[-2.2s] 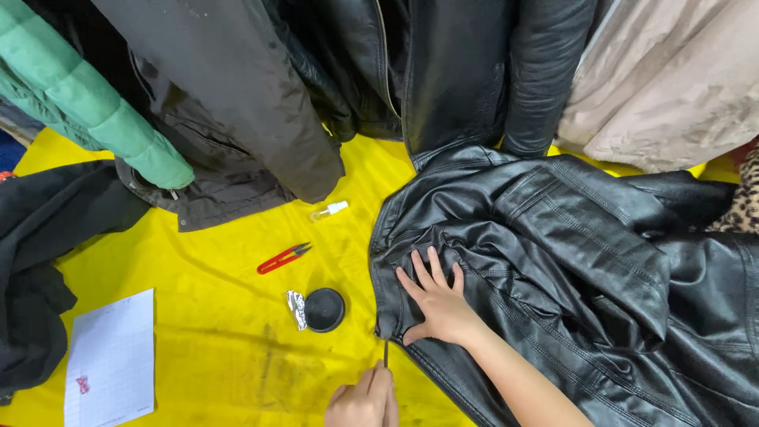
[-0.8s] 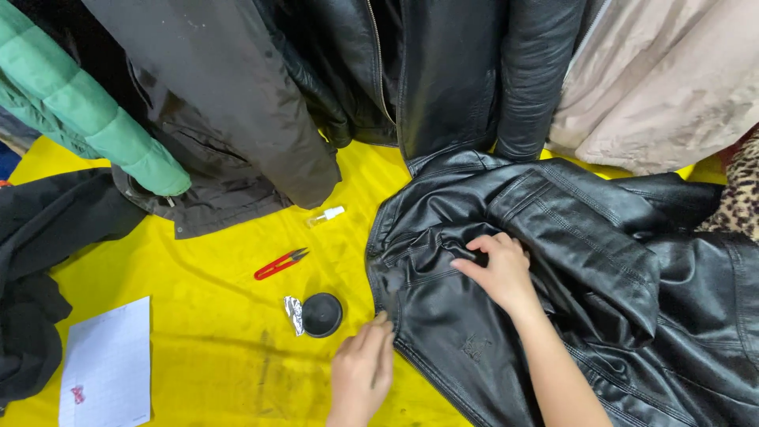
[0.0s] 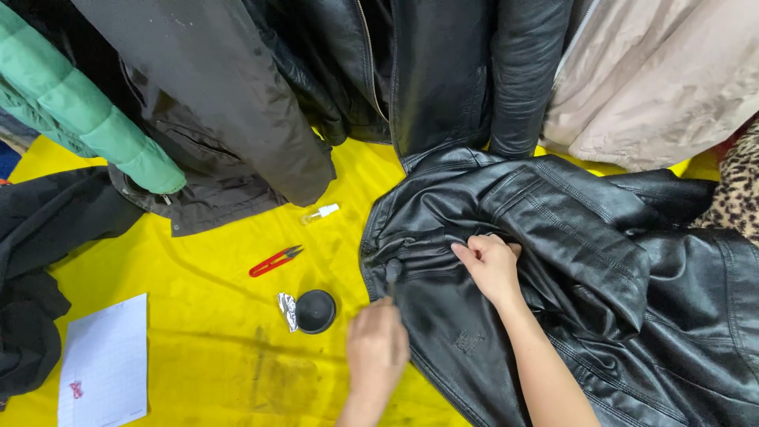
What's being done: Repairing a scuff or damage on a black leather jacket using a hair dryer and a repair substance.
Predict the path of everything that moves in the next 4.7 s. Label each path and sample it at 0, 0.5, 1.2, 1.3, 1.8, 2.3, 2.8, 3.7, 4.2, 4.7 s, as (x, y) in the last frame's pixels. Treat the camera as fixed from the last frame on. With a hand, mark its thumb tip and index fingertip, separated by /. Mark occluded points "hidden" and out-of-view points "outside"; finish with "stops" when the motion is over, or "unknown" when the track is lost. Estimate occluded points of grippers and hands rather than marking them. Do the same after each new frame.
thin applicator brush with dark tip: (390, 304) (400, 289) (415, 301) (434, 307) (427, 328) (389, 326) (384, 304) (392, 293) (422, 311) (422, 288)
left hand: (401, 326)/(401, 309) (406, 309)/(409, 297) (419, 326)/(417, 307) (434, 328)/(435, 321) (423, 350)/(429, 342) (391, 341)/(391, 321) (392, 326)/(392, 305) (401, 316)/(403, 308) (422, 328)/(424, 320) (429, 302)/(429, 297)
right hand: (456, 247)/(481, 264) (455, 242)/(471, 259) (457, 241)/(468, 256) (457, 242)/(467, 257) (458, 240)/(469, 256) (458, 241)/(465, 241) (454, 247)/(463, 231) (458, 241)/(455, 226) (469, 263)/(458, 230) (469, 264)/(456, 230)

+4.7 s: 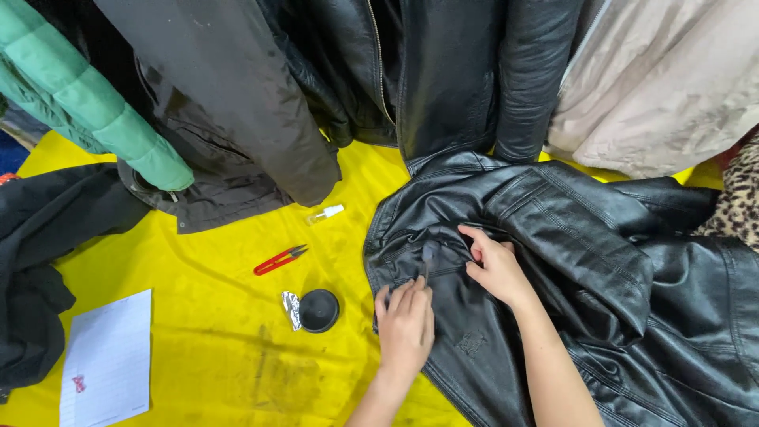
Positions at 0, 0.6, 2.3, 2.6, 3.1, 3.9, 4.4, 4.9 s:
thin applicator brush with dark tip: (426, 287) (446, 305) (390, 317) (434, 303) (441, 290) (394, 305) (403, 321) (427, 308)
left hand: (433, 301)/(433, 297) (446, 328)/(452, 318) (386, 341)/(392, 331) (435, 319)/(439, 311) (442, 309)/(446, 301) (403, 323)/(405, 313) (405, 344)/(408, 336) (433, 330)/(437, 322)
right hand: (472, 266)/(460, 232) (463, 247)/(465, 227) (461, 247)/(463, 230) (461, 247)/(463, 231) (460, 246)/(464, 229) (464, 244)/(470, 219) (465, 243)/(464, 228) (461, 259)/(463, 231)

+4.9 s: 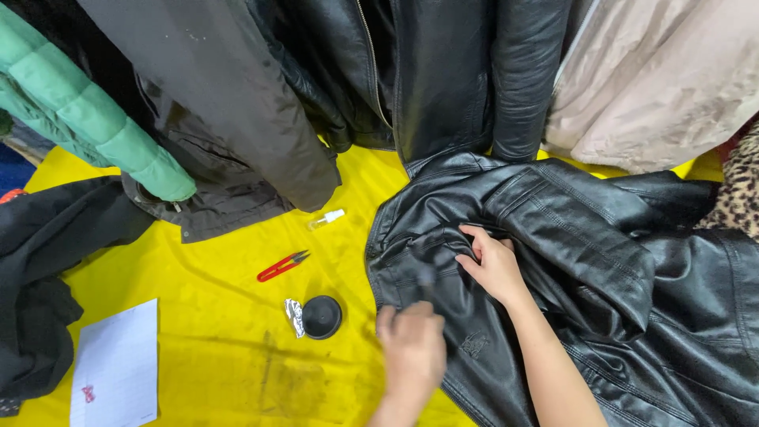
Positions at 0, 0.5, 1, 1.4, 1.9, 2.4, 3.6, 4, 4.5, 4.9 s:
thin applicator brush with dark tip: (427, 308) (450, 303) (444, 308) (348, 323) (296, 342) (310, 348) (440, 300) (422, 290) (409, 289) (395, 277)
left hand: (433, 330)/(438, 323) (456, 322)/(455, 324) (444, 336)/(451, 330) (336, 325)/(351, 320) (287, 368)/(295, 358) (314, 366)/(315, 361) (438, 324)/(445, 310) (429, 321)/(436, 295) (399, 316)/(416, 298) (382, 304)/(397, 276)

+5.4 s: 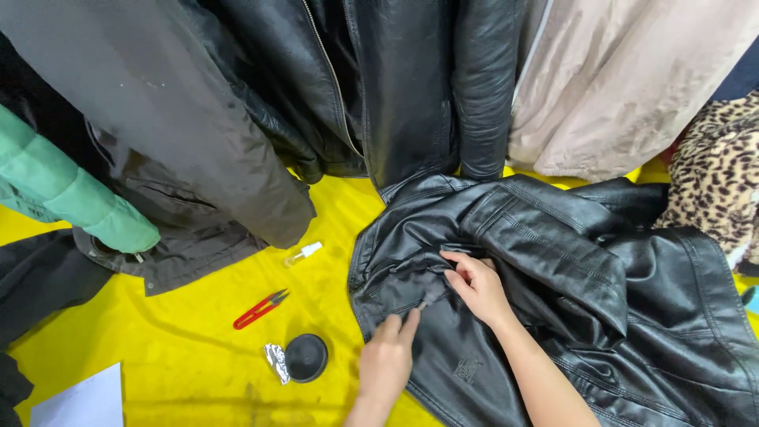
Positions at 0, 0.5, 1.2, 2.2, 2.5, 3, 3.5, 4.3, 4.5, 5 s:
thin applicator brush with dark tip: (414, 318) (377, 311) (382, 334) (398, 305) (396, 306) (374, 320) (402, 314) (376, 325) (380, 325) (389, 323)
left hand: (398, 334)/(408, 308) (366, 340)/(379, 309) (364, 356)/(380, 324) (390, 329)/(403, 301) (387, 329)/(401, 301) (363, 353)/(376, 319) (389, 336)/(403, 309) (359, 351)/(377, 322) (365, 356)/(377, 325) (368, 353)/(384, 320)
right hand: (449, 273)/(442, 255) (452, 272)/(443, 257) (452, 271)/(442, 257) (454, 271)/(444, 256) (454, 274)/(444, 259) (446, 279)/(457, 282) stops

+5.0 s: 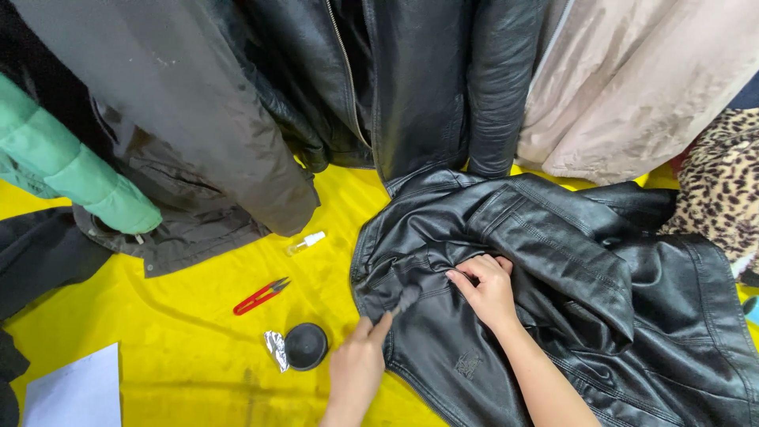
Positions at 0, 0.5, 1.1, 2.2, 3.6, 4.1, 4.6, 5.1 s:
thin applicator brush with dark tip: (390, 317) (394, 295) (411, 321) (407, 303) (375, 322) (360, 361) (360, 358) (360, 347)
left hand: (368, 346)/(385, 314) (385, 320)/(396, 290) (390, 346)/(405, 315) (395, 331)/(406, 299) (357, 350)/(375, 318) (346, 384)/(365, 349) (347, 389)/(362, 350) (348, 384)/(360, 346)
right hand: (449, 273)/(457, 280) (449, 264)/(457, 271) (449, 270)/(453, 268) stops

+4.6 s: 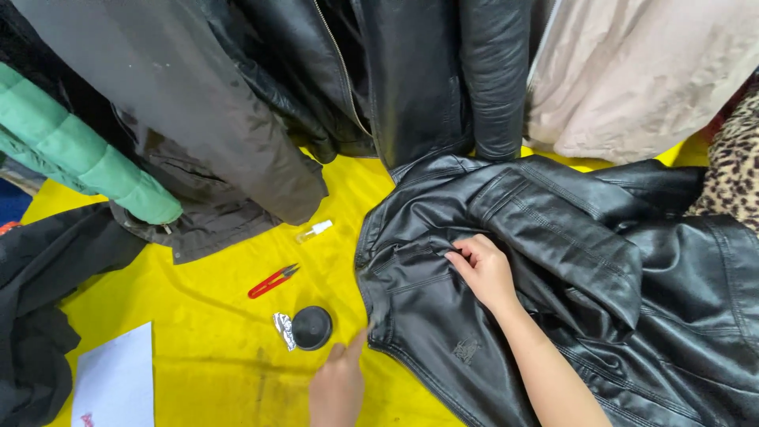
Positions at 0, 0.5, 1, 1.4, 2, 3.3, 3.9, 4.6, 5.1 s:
thin applicator brush with dark tip: (361, 339) (360, 328) (359, 312) (353, 322) (360, 328) (349, 348) (417, 326) (417, 327) (432, 350)
left hand: (347, 368)/(362, 332) (349, 363)/(360, 327) (347, 342)/(362, 306) (340, 353)/(354, 318) (345, 356)/(363, 322) (322, 378)/(352, 335) (399, 351)/(418, 323) (404, 354)/(420, 323) (407, 370)/(432, 339)

